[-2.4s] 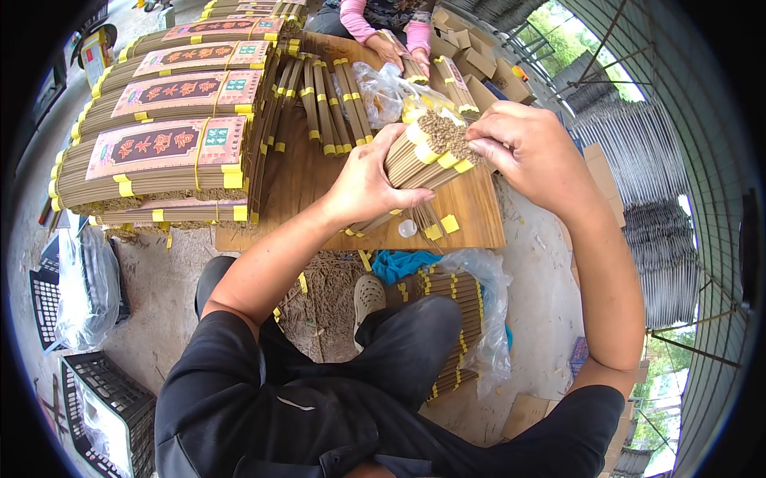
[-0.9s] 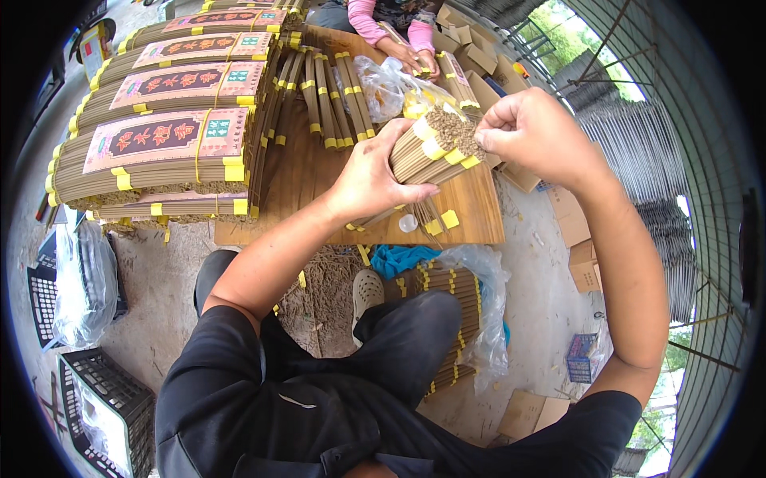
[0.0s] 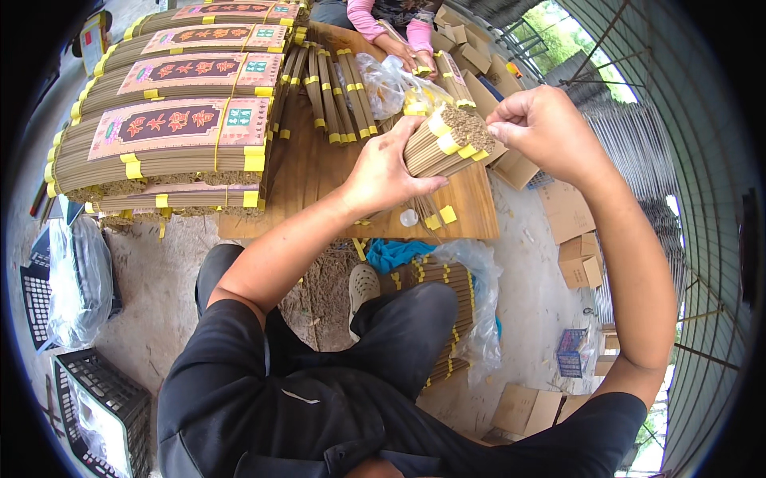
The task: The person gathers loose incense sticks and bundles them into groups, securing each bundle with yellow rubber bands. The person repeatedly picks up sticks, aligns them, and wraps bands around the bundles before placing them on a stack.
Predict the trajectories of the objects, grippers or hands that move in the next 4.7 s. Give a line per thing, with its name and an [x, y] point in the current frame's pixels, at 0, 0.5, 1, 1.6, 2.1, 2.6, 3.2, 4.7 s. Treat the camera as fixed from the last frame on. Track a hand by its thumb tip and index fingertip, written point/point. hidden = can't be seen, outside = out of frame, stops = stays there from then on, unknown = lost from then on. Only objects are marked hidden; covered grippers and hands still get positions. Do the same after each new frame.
bundle of incense sticks with yellow bands: [433, 148] [434, 149] [433, 148] [426, 156] [403, 150] [403, 148] [397, 157] [342, 201]
left hand: [445, 182]/[428, 125] [445, 184]/[428, 125] [444, 183]/[427, 124] [428, 196]/[413, 135] [390, 206]/[387, 160] [373, 223]/[368, 167] [403, 172]/[378, 122] [338, 186]/[364, 190]
right hand: [497, 134]/[496, 127] [494, 132]/[495, 128] [502, 140]/[505, 141] [463, 172]/[465, 110] [391, 171]/[400, 138] [397, 171]/[403, 140] [413, 147]/[401, 126] [397, 90]/[401, 88]

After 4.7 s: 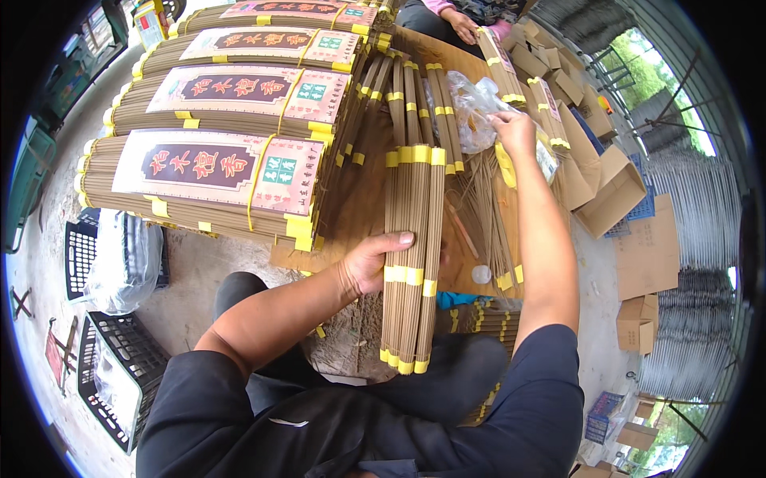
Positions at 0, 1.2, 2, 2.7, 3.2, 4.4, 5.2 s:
bundle of incense sticks with yellow bands: [412, 251] [419, 303] [434, 292] [422, 293] [426, 277] [413, 258] [424, 248]
thin yellow rubber band: hidden hidden hidden [437, 230] [445, 206] [434, 184] hidden
left hand: [409, 237]/[439, 239] [407, 322]/[448, 296] [457, 281]/[462, 256] [454, 245]/[451, 221] [432, 215]/[420, 205] [419, 177]/[437, 180] [431, 221]/[414, 196]
right hand: [490, 120]/[494, 118] [562, 284]/[532, 237] [502, 292]/[487, 246] [413, 342]/[408, 302] [411, 323]/[422, 287] [388, 327]/[419, 271] [423, 283]/[432, 256]

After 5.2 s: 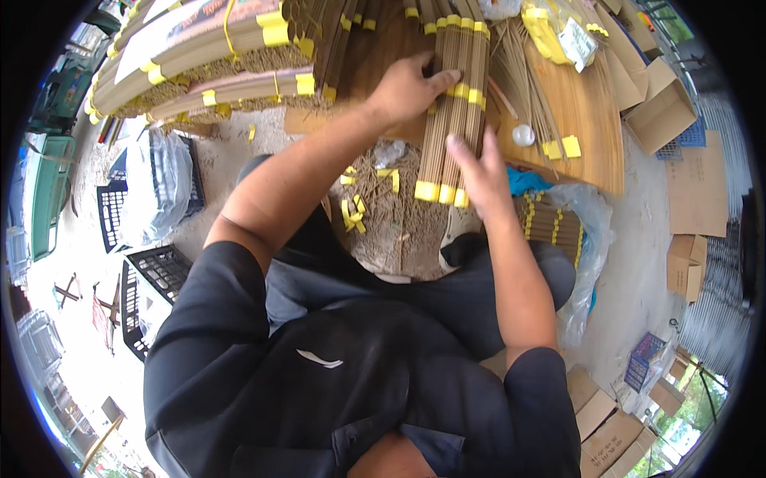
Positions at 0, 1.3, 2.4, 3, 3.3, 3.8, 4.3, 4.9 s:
bundle of incense sticks with yellow bands: [455, 105] [432, 194] [512, 59] [505, 68] [473, 113] [454, 120] [452, 111] [450, 101]
left hand: [458, 74]/[439, 58] [346, 233]/[372, 172] [491, 126]/[491, 57] [491, 150]/[469, 109] [481, 154]/[447, 156] [473, 165]/[433, 178] [459, 128]/[414, 157] [475, 136]/[455, 147]
right hand: [455, 134]/[466, 116] [430, 219]/[399, 94] [489, 82]/[497, 36] [506, 92]/[497, 90] [484, 108]/[477, 127] [459, 120]/[480, 147] [457, 103]/[485, 131] outside

